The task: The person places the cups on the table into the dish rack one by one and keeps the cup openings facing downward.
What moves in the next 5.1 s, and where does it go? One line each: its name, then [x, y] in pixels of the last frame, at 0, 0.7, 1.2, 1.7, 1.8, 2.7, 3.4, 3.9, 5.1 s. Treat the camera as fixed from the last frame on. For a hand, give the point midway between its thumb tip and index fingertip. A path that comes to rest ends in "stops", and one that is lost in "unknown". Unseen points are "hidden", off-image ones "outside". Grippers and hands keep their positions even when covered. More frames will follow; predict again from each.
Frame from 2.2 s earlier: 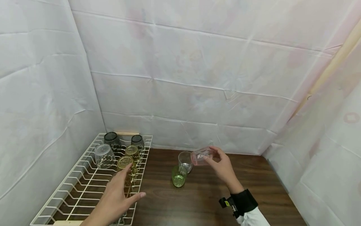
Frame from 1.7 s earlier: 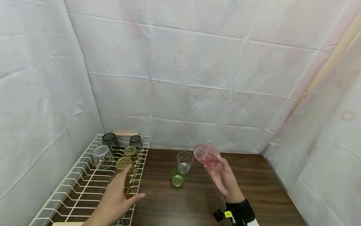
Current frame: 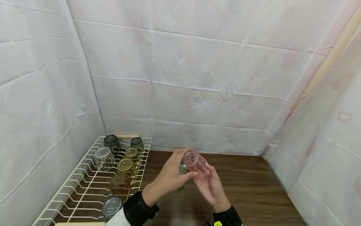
pink glass cup: [195, 163] [195, 165] [191, 166] [164, 165] [153, 166] [90, 173] [91, 188] [92, 183] [97, 171]
left hand: [193, 162] [198, 162] [194, 160] [164, 161] [152, 162] [86, 168] [91, 185] [91, 181] [93, 172]
right hand: [201, 161] [198, 163] [194, 161] [189, 166] [188, 167] [183, 177] stops

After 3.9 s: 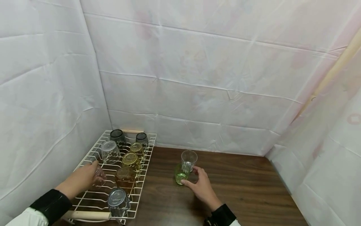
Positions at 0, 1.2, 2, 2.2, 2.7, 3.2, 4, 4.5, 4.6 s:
pink glass cup: [98, 175] [103, 164] [102, 164] stops
green glass cup: [182, 175] [182, 175] [182, 174] [182, 173] [181, 175] [180, 177] [182, 177] [185, 171] [188, 168]
left hand: [97, 174] [99, 165] [99, 160] [98, 155] [114, 153] [136, 168] [138, 172] stops
right hand: [187, 175] [186, 175] [182, 174] [181, 174] [179, 171] [178, 172] [182, 173] [191, 168] [195, 166]

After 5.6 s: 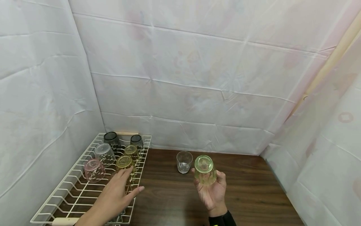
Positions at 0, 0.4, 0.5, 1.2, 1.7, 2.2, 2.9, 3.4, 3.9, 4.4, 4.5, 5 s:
green glass cup: [205, 170] [205, 170] [205, 170] [193, 176] [194, 175] [190, 174] [147, 168] [95, 182] [78, 188] [82, 190] [82, 189] [85, 188]
left hand: [137, 178] [138, 179] [140, 179] [197, 172] [198, 171] [195, 170] [149, 163] [96, 173] [80, 181] [83, 185] stops
right hand: [209, 168] [209, 168] [208, 168] [199, 176] [200, 179] [194, 176] [185, 164] [180, 163] [183, 157] [184, 156] stops

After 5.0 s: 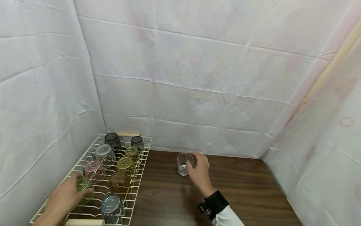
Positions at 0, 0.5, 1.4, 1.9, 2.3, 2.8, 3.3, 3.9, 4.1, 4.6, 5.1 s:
clear glass cup: [185, 164] [185, 164] [185, 164] [182, 165] [182, 164] [182, 164] [181, 164] [177, 160] [179, 161] [188, 166] [190, 168]
left hand: [83, 184] [85, 182] [84, 181] [83, 181] [79, 182] [78, 183] [78, 181] [88, 176] [92, 176] [98, 179] [109, 179]
right hand: [187, 158] [186, 159] [183, 157] [177, 159] [178, 161] [178, 161] [179, 160] [186, 155] [188, 156] [192, 161] [192, 164]

